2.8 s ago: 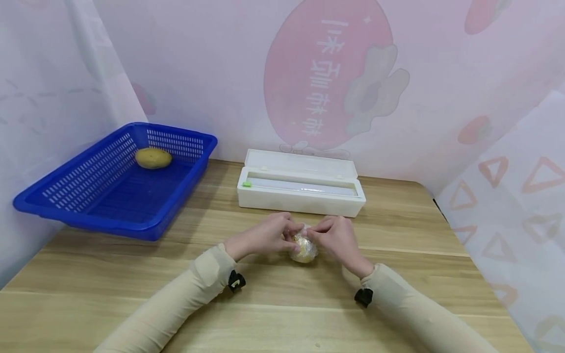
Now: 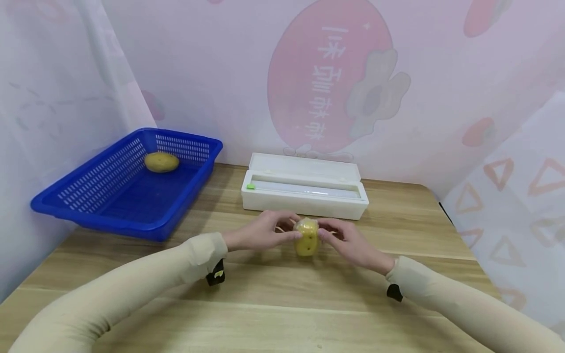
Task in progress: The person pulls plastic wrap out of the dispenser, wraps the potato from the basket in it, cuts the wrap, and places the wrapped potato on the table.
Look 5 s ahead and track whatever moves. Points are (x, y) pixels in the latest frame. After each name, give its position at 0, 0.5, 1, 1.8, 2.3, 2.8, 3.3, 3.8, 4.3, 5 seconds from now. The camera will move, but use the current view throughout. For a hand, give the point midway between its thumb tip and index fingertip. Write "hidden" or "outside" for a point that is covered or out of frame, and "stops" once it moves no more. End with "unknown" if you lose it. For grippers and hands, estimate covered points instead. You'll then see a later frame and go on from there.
plastic-wrapped yellow potato: (306, 238) (303, 251) (304, 247) (304, 246) (303, 247) (304, 244) (344, 227) (384, 208) (382, 209) (377, 211)
left hand: (293, 230) (294, 235) (294, 254) (291, 254) (288, 245) (284, 238) stops
right hand: (304, 228) (304, 233) (300, 240) (298, 244) (294, 245) (292, 241) (332, 225) (374, 206) (371, 207) (368, 207)

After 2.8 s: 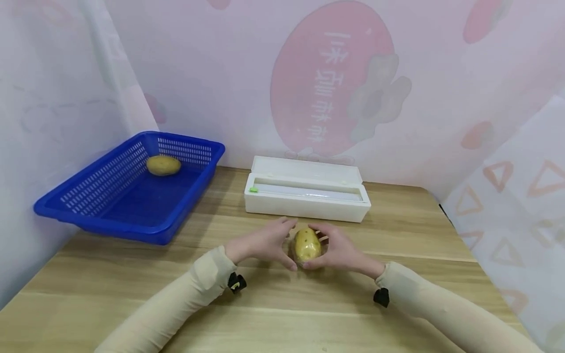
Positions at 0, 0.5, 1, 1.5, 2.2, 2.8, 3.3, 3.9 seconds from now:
plastic-wrapped yellow potato: (307, 246) (347, 229) (386, 210) (384, 211) (380, 213) (378, 213) (377, 219) (377, 219)
left hand: (287, 241) (286, 237) (287, 235) (286, 236) (286, 237) (285, 237) (278, 215) (255, 191)
right hand: (295, 243) (334, 228) (377, 208) (373, 209) (370, 210) (371, 204) (365, 191) (343, 198)

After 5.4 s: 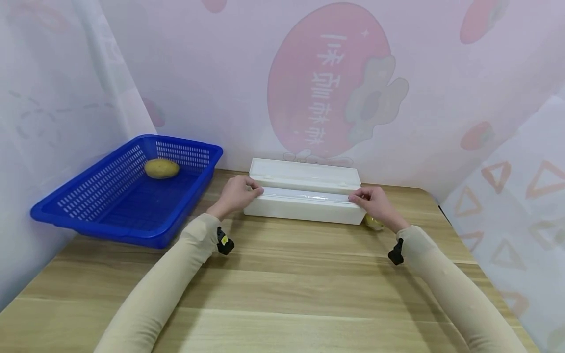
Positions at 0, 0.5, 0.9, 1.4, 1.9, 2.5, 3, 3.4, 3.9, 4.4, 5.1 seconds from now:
clear plastic wrap sheet: (305, 196) (307, 197) (306, 196) (307, 195) (306, 192) (307, 190) (307, 190) (307, 188) (309, 184) (308, 178) (310, 166)
left hand: (252, 191) (253, 192) (254, 190) (253, 187) (251, 185) (252, 181) (250, 188) (250, 184) (252, 171) (248, 158) (248, 138)
right hand: (338, 199) (340, 200) (339, 200) (340, 195) (340, 192) (340, 190) (341, 190) (342, 188) (344, 180) (349, 167) (356, 147)

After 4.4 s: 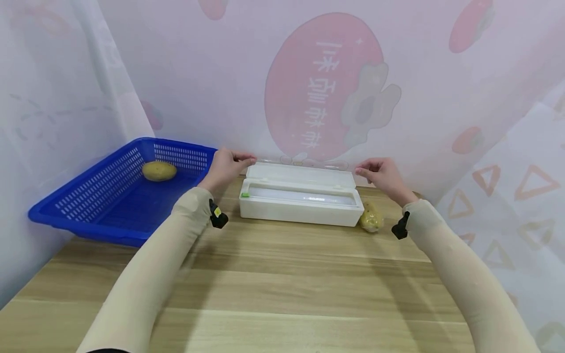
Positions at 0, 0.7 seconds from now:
clear plastic wrap sheet: (305, 180) (306, 169)
left hand: (246, 161) (246, 142)
right hand: (345, 171) (351, 151)

